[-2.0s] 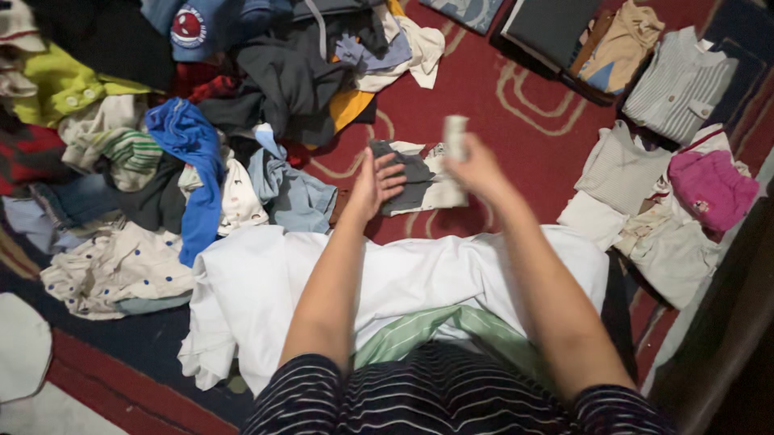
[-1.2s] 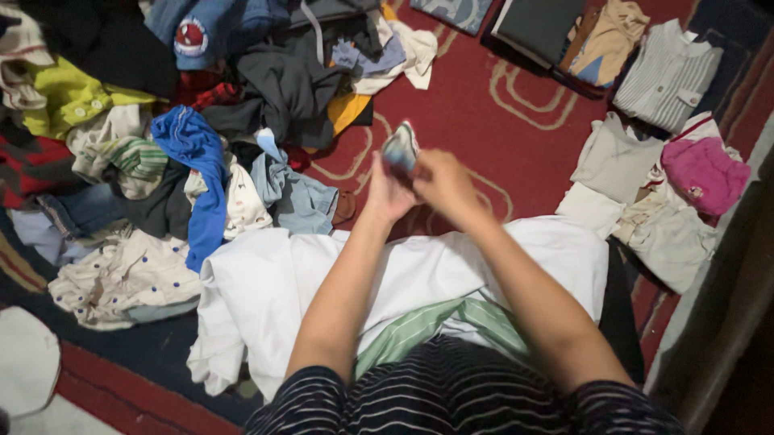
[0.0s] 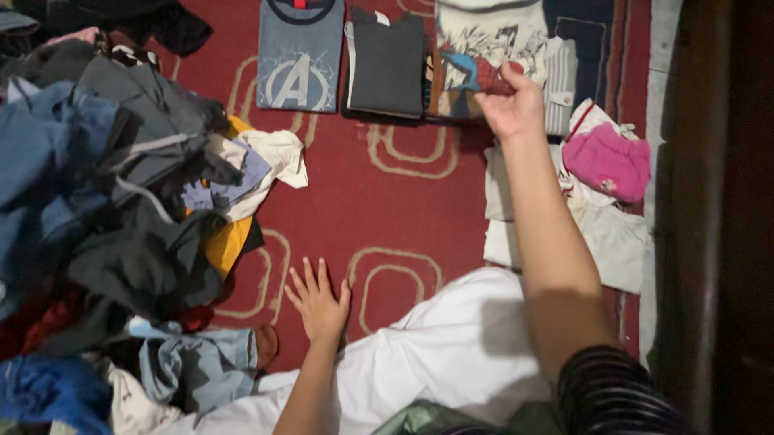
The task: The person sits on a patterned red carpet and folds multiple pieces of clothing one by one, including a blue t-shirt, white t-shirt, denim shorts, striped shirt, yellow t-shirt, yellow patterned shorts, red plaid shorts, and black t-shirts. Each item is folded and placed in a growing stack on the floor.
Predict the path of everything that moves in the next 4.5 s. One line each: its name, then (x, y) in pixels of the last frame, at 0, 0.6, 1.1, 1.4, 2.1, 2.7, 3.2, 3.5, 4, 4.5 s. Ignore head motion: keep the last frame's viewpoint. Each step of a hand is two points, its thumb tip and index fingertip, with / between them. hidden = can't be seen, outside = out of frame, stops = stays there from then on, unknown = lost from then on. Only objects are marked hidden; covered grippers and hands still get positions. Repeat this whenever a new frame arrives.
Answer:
white Spider-Man t-shirt: (490, 46) (465, 68) (458, 80) stops
bright blue garment: (51, 393) (51, 393) (51, 393) (51, 383) outside (226, 360) (367, 230) (367, 223) (365, 235) (360, 231)
left hand: (345, 282)/(320, 260) (342, 282)/(317, 259) (288, 285)/(283, 272) (93, 352)/(83, 353) (84, 375)/(59, 353) (67, 335)/(50, 323) (305, 260)/(295, 246) (313, 255)/(320, 243) (291, 260)/(292, 255) (384, 266)/(365, 228)
right hand: (505, 69)/(501, 63) (478, 95)/(475, 92) (298, 272)/(293, 256) (215, 349)/(201, 330) (139, 375)/(93, 325) (349, 319)/(322, 278) (431, 196)/(433, 179) (423, 203)/(416, 195) (440, 213)/(429, 211) (416, 214)/(419, 201)

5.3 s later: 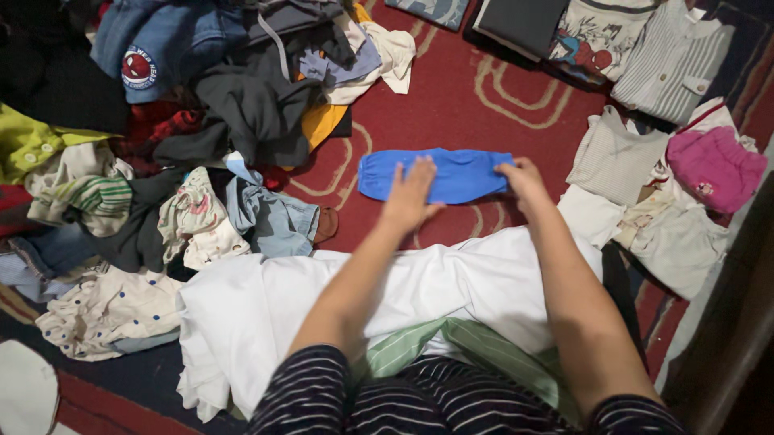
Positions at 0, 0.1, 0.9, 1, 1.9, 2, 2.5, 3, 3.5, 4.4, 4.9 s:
bright blue garment: (435, 176) (431, 175) (423, 170) (440, 170) (586, 224) (599, 211) (548, 119) (549, 125) (562, 127) (557, 131) (557, 131)
left hand: (442, 205)/(432, 165) (459, 218)/(450, 177) (388, 166)/(375, 163) (414, 170)/(404, 160) (488, 196)/(493, 186) (479, 192)/(481, 184) (401, 220)/(386, 188) (407, 224)/(392, 192) (406, 225)/(391, 194) (390, 200)/(388, 181) (120, 217)/(97, 206)
right hand: (496, 166)/(503, 163) (485, 163)/(500, 155) (442, 176)/(451, 171) (439, 171)/(449, 166) (568, 226)/(571, 209) (582, 215)/(587, 200) (551, 127)/(550, 125) (560, 109)/(570, 117) (566, 118)/(564, 103) (413, 179)/(423, 143) (488, 177)/(497, 164)

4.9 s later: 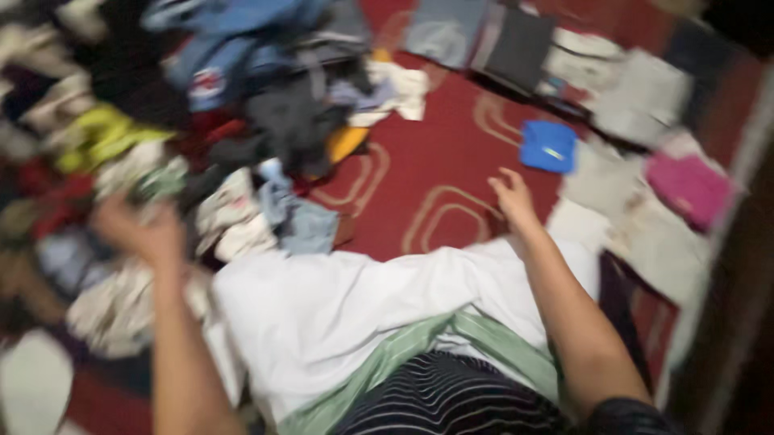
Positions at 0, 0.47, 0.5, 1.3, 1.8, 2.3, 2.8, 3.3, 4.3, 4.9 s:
green striped socks: (160, 181) (160, 181) (160, 181) (347, 212) (402, 236) (616, 265) (609, 342) hidden hidden hidden
white t-shirt with blue pocket: (133, 167) (133, 167) (133, 167) (133, 167) (133, 167) (133, 167) (133, 167) (133, 167) (281, 222) (384, 180)
right hand: (488, 182)/(495, 172) (433, 206)/(432, 193) (422, 204)/(420, 191) (392, 174)/(385, 165) (441, 205)/(437, 207) (618, 287)/(609, 271) (615, 363)/(638, 361) (609, 256)/(621, 246) (272, 238)/(258, 198) (445, 190)/(444, 176)

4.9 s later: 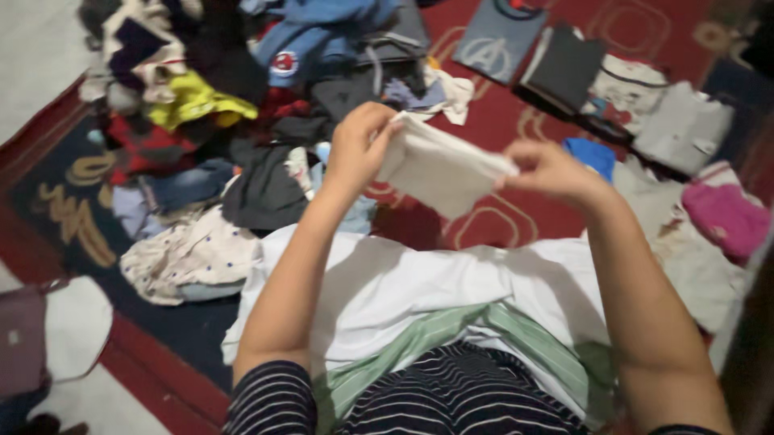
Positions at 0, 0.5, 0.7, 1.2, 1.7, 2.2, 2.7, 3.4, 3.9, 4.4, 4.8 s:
white t-shirt with blue pocket: (441, 167) (566, 137) (519, 152) (460, 172) (488, 158) (518, 115) (477, 166) (479, 153) (482, 162) (474, 167) (444, 149)
left hand: (399, 125)/(395, 121) (471, 137)/(476, 127) (419, 163)/(428, 155) (385, 187)/(387, 182) (389, 146)/(391, 142) (408, 107)/(409, 103) (403, 202)/(404, 201) (413, 146)/(416, 133) (412, 163)/(417, 153) (488, 213)/(481, 173) (431, 171)/(426, 162)
right hand: (500, 181)/(500, 168) (603, 70)/(619, 39) (494, 99)/(502, 81) (481, 234)/(490, 234) (570, 196)/(571, 180) (588, 133)/(596, 131) (525, 228)/(519, 222) (527, 161)/(528, 143) (531, 197)/(524, 190) (519, 196)/(533, 198) (462, 164)/(477, 158)

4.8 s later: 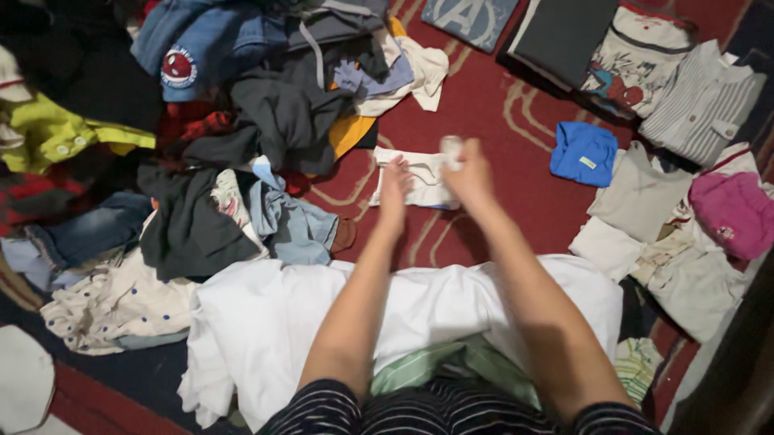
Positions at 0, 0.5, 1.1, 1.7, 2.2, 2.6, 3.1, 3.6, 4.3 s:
white t-shirt with blue pocket: (420, 176) (417, 178) (403, 165) (540, 224) (696, 78) (633, 75) (639, 77) stops
denim jacket with Spider-Man patch: (208, 42) (208, 42) (208, 42) (208, 42) (208, 42) (208, 42) (208, 42) outside outside
left hand: (410, 176)/(404, 162) (400, 177)/(394, 150) (399, 166)/(400, 169) (495, 211)/(499, 196) (431, 224)/(410, 195) (435, 225)/(414, 195) (416, 223)/(407, 200) (256, 107)/(252, 92) outside
right hand: (446, 167)/(463, 159) (437, 176)/(454, 156) (421, 171)/(428, 165) (543, 241)/(526, 223) (682, 109)/(676, 96) (616, 107)/(617, 100) (500, 157)/(501, 150) (356, 218)/(355, 197) (361, 174)/(370, 139)

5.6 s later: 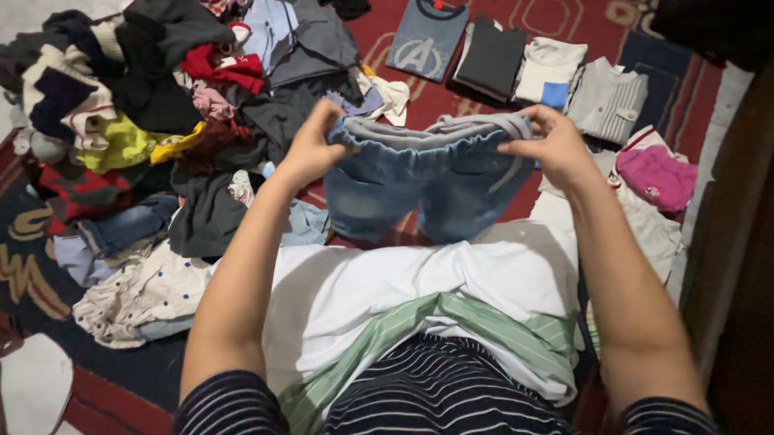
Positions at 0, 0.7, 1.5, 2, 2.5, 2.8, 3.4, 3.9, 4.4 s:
denim shorts with gray drawstring: (426, 175) (436, 128) (447, 125) (440, 174) (438, 177) (439, 183) (427, 176) (402, 172) (406, 179)
left hand: (350, 147)/(346, 125) (457, 64)/(456, 39) (385, 124)/(398, 99) (388, 200)/(392, 187) (400, 210)/(392, 193) (454, 217)/(447, 180) (446, 233)/(445, 199) (418, 191)/(417, 187) (416, 188)/(404, 155)
right hand: (504, 149)/(509, 120) (487, 79)/(502, 44) (513, 163)/(510, 149) (502, 180)/(513, 183) (501, 188)/(523, 184) (496, 188)/(504, 183) (465, 171)/(478, 150) (423, 152)/(419, 149) (417, 179)/(431, 156)

